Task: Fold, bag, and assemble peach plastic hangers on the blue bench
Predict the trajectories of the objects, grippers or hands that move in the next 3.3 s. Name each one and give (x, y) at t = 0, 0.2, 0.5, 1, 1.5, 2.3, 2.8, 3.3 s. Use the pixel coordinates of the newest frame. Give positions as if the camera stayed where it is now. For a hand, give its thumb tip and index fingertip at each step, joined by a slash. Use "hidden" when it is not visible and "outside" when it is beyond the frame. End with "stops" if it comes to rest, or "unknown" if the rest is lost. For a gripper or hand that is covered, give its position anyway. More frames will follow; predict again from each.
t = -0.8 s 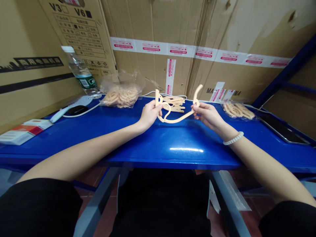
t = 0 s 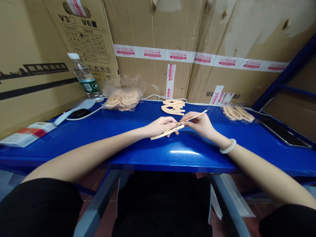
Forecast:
peach plastic folding hanger: (167, 132) (166, 138) (165, 139) (165, 133) (160, 123) (167, 125) (168, 121) (164, 120)
small peach hanger end piece: (196, 116) (195, 123) (193, 131) (200, 114) (205, 119) (205, 122) stops
curved peach hanger arm: hidden hidden hidden hidden (165, 124) (174, 120) (196, 117) (203, 111)
left hand: (180, 125)/(177, 127) (177, 126)/(176, 131) (175, 128)/(173, 131) (175, 122)/(173, 129) (163, 108)/(170, 112) (175, 113)/(172, 116) (174, 113)/(170, 118) (164, 110)/(164, 116)
right hand: (181, 122)/(181, 123) (181, 126)/(178, 128) (181, 127)/(178, 132) (191, 115)/(187, 118) (204, 123)/(202, 116) (173, 139)/(171, 140) (181, 127)/(180, 129) (196, 115)/(195, 114)

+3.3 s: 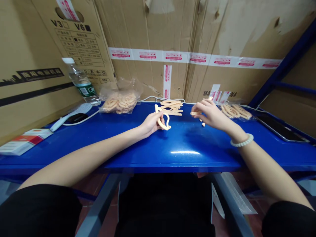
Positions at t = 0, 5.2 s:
curved peach hanger arm: (200, 110) (192, 118)

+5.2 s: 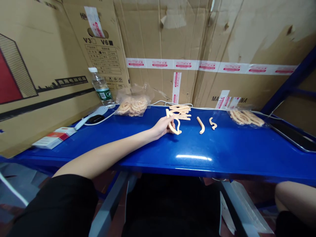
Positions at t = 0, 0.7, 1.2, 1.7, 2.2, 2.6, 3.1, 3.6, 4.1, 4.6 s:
peach plastic folding hanger: (172, 125) (175, 126) (176, 123) (180, 122) (177, 131) (174, 133) (173, 132) (170, 131) (173, 130) (174, 126)
small peach hanger end piece: hidden hidden hidden (186, 127) (198, 137) (198, 139) (199, 118) (210, 124) (209, 121) (209, 121)
peach plastic hanger hook: (178, 124) (181, 126) (182, 131) (178, 137) (174, 139) (172, 139) (172, 138) (176, 130) (178, 126) (181, 129)
left hand: (173, 116)/(173, 121) (178, 123)/(178, 124) (179, 121)/(180, 119) (179, 121)/(182, 120) (179, 126)/(182, 125) (180, 128)/(176, 130) (179, 124)/(176, 130) (173, 119)/(174, 120) (175, 119)/(173, 119) (176, 120)/(174, 111)

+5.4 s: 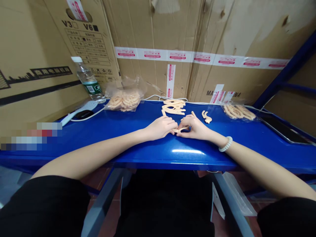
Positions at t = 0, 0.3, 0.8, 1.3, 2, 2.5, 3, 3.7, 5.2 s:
peach plastic folding hanger: (169, 124) (164, 117) (171, 120) (172, 124) (167, 121) (166, 118) stops
peach plastic hanger hook: (182, 129) (182, 126) (180, 119) (183, 120) stops
left hand: (175, 130)/(173, 131) (176, 128)/(173, 130) (175, 127)/(177, 129) (176, 131)/(174, 129) (171, 123)/(172, 121) unknown
right hand: (176, 135)/(178, 133) (177, 130)/(179, 130) (181, 125)/(179, 124) (191, 127)/(188, 123) (207, 122)/(202, 114) (209, 125)/(202, 120) (208, 126)/(202, 121) (206, 122)/(202, 119) (192, 110)/(197, 112)

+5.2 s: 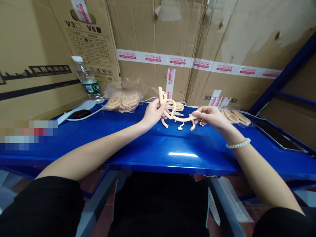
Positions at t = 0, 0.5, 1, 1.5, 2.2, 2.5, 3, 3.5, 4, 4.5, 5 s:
peach plastic folding hanger: (171, 111) (174, 126) (172, 135) (174, 136) (171, 135) (168, 130) (171, 132) (170, 131) (174, 124) (170, 116) (168, 118)
small peach hanger end piece: hidden (198, 107) (199, 115) (198, 116) (196, 119) (205, 106) (203, 118) stops
curved peach hanger arm: (186, 119) (177, 128) hidden hidden hidden (173, 132) (177, 133) (176, 135) (179, 119) (192, 121) (193, 118)
left hand: (166, 103)/(167, 105) (182, 122)/(183, 121) (182, 130)/(183, 125) (185, 127)/(181, 134) (185, 131)/(183, 137) (180, 121)/(183, 127) (178, 121)/(182, 123) (175, 120)/(182, 118) (177, 118)/(177, 121) (171, 113)/(172, 115) (170, 111)/(168, 119)
right hand: (190, 113)/(194, 116) (188, 117)/(191, 114) (185, 124)/(190, 121) (186, 123)/(186, 128) (189, 119)/(188, 124) (200, 115)/(200, 115) (205, 120)/(202, 118) (176, 145)/(173, 138) (177, 132)/(177, 130) (183, 127)/(183, 128) (181, 129)/(179, 132)

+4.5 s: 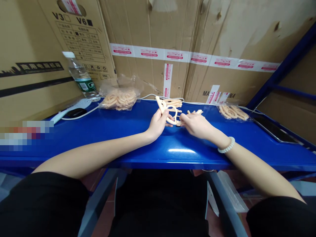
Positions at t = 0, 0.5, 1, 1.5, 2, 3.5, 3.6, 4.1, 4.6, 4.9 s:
peach plastic folding hanger: (167, 113) (166, 115) (162, 116) (165, 117) (166, 117) (177, 119) (176, 119) (171, 123) (167, 127) (164, 127)
curved peach hanger arm: (190, 117) (191, 114) (199, 110) (188, 118) (190, 119) (191, 123) stops
left hand: (169, 109)/(170, 112) (167, 107)/(166, 115) (162, 110)/(161, 115) (166, 109)/(165, 117) (167, 109)/(165, 117) (179, 120)/(180, 120) (177, 119)/(178, 119) (173, 118)/(178, 114) (173, 120)/(171, 123) (170, 120)/(170, 122)
right hand: (181, 123)/(181, 124) (179, 125)/(177, 128) (184, 118)/(182, 123) (189, 123)/(185, 124) (185, 127)/(188, 124) (184, 111)/(185, 116) (185, 111)/(187, 115) (181, 114)/(180, 119) (177, 122)/(178, 126) (178, 119)/(181, 125)

